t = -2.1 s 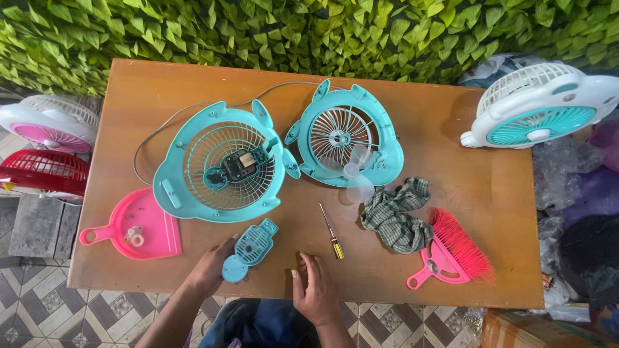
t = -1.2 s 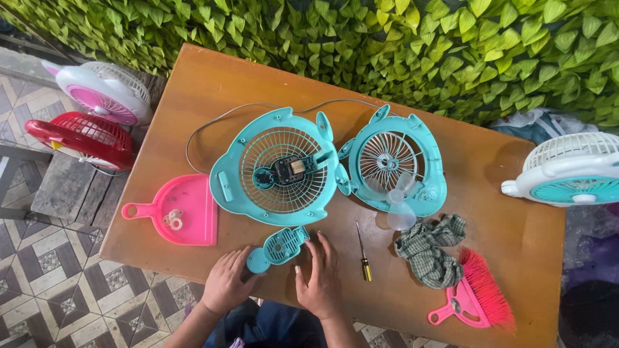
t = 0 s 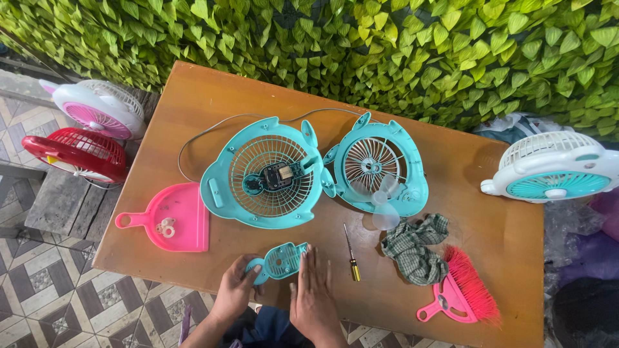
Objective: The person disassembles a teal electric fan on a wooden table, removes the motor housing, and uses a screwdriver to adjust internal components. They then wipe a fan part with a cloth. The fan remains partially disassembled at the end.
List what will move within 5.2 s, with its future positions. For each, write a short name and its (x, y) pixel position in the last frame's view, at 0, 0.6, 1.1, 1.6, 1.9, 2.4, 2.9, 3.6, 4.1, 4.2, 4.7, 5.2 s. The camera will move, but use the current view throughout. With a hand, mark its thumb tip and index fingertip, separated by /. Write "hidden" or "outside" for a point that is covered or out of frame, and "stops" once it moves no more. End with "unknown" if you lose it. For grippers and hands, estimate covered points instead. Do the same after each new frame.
small teal slotted motor cover: (280, 262) (282, 266) (279, 274) stops
left hand: (259, 268)/(263, 263) (265, 270)/(268, 265) (267, 277)/(269, 272) stops
right hand: (292, 288)/(307, 255) (291, 287)/(307, 256) (290, 268)/(296, 258) (289, 268)/(294, 262) stops

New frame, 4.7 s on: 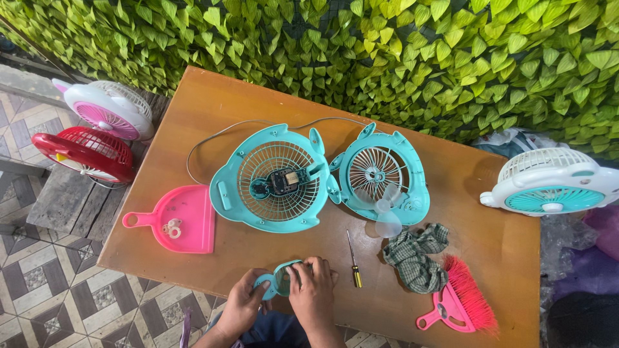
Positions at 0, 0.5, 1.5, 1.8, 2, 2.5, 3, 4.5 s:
small teal slotted motor cover: (280, 279) (281, 281) (286, 278) (285, 274) (284, 274) (287, 273) (288, 279) (269, 260)
left hand: (269, 284)/(273, 278) (270, 284)/(273, 278) (265, 281)/(269, 278) (263, 277)/(266, 273) (262, 278)/(266, 274) (264, 277)/(270, 273) (264, 278)/(270, 275) (247, 271)/(246, 263)
right hand: (289, 272)/(294, 269) (291, 273)/(295, 268) (329, 261)/(319, 251) (303, 280)/(298, 273) (299, 279)/(296, 275) (313, 275)/(304, 270) (307, 264)/(292, 266) (195, 219)/(202, 205)

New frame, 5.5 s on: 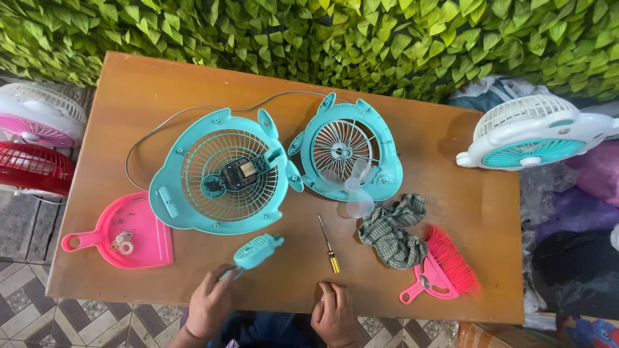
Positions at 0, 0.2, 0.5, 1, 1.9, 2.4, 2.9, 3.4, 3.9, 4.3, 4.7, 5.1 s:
small teal slotted motor cover: (253, 253) (272, 251) (268, 251) (263, 247) (361, 171) stops
yellow-handled screwdriver: (329, 246) (329, 246) (329, 246) (329, 246) (329, 246) (329, 246) (328, 240) (332, 240) (336, 240) (339, 247) (347, 254) (360, 250)
teal fan housing with motor and cord: (226, 174) (226, 174) (226, 174) (226, 174) (226, 174) (226, 174) (226, 174) (231, 185) (239, 211) (240, 210) (235, 214) (233, 213)
left hand: (229, 283)/(236, 269) (253, 297)/(257, 275) (229, 275)/(226, 254) (221, 261)/(224, 235) (233, 251)/(229, 235) (234, 252)/(229, 236) (242, 246)/(244, 233) (235, 233)/(240, 232) (218, 256)/(224, 254) (210, 250)/(203, 245) (206, 256)/(184, 232) (206, 240)/(180, 212)
right hand: (324, 298)/(324, 280) (327, 299)/(327, 281) (332, 285)/(334, 270) (271, 258)/(258, 232) (355, 180)/(381, 150) (360, 286)/(361, 277) (331, 248)/(338, 241) (337, 250)/(344, 243) (341, 250)/(346, 241) (346, 257)/(350, 252) (353, 263)/(356, 259) (376, 250)/(375, 249)

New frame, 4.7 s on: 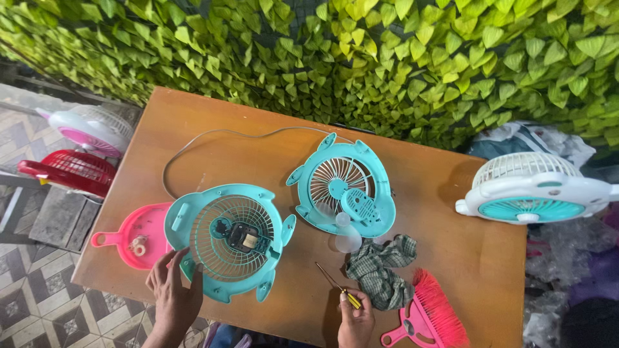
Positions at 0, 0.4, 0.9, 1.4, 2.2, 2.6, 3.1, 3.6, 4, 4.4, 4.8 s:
yellow-handled screwdriver: (340, 287) (349, 288) (242, 232) (239, 226) (223, 231) hidden hidden hidden hidden hidden hidden
left hand: (200, 272)/(183, 249) (203, 257)/(184, 230) (205, 257)/(205, 242) (199, 255)/(206, 248) (201, 256)/(208, 251) (202, 257)/(206, 248) (202, 256)/(206, 246) (206, 260)/(210, 244) (205, 258)/(208, 242) (202, 256)/(208, 247) (201, 257)/(207, 249)
right hand: (344, 298)/(348, 294) (363, 291)/(363, 289) (237, 230)/(244, 228) (228, 225)/(235, 223) (214, 231)/(222, 231) (199, 236)/(206, 234) (207, 242)/(209, 231) (197, 236)/(198, 227) (199, 236)/(207, 227) (205, 234)/(208, 225) (202, 212)/(213, 217)

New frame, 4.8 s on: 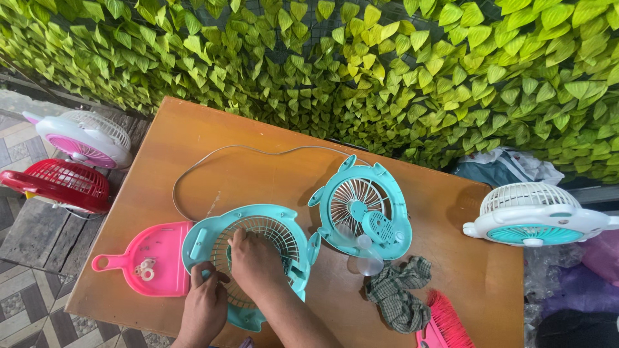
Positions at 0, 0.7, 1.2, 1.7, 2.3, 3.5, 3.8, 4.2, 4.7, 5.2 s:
left hand: (220, 289)/(225, 280) (220, 288)/(225, 280) (220, 290)/(225, 281) (225, 287)/(228, 272) (218, 280)/(206, 263) (219, 281)/(204, 269) (220, 282)/(202, 265) (222, 283)/(204, 266) stops
right hand: (230, 242)/(241, 246) (230, 243)/(240, 247) (226, 240)/(240, 246) (220, 253)/(225, 244) (224, 251)/(228, 238) (220, 256)/(222, 245) (217, 258)/(233, 235) (217, 259)/(228, 240) (211, 254)/(227, 226) (221, 259)/(226, 231)

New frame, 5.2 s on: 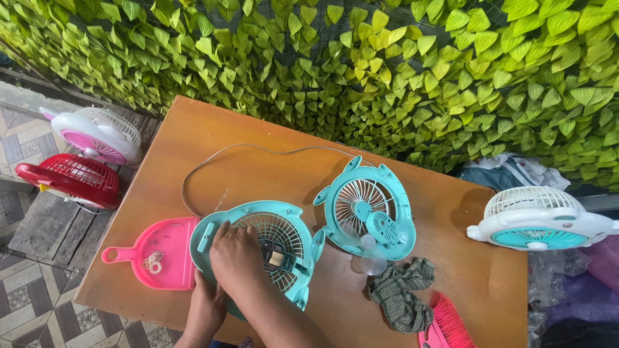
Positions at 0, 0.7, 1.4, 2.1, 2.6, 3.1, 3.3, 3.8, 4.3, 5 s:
right hand: (226, 253)/(231, 226) (227, 252)/(234, 235) (235, 246)/(244, 247) (250, 257)/(258, 259) (227, 267)/(245, 252) (233, 270)/(243, 243) (229, 268)/(243, 247) (226, 264)/(241, 236) (229, 273)/(236, 260) (298, 254)/(296, 257)

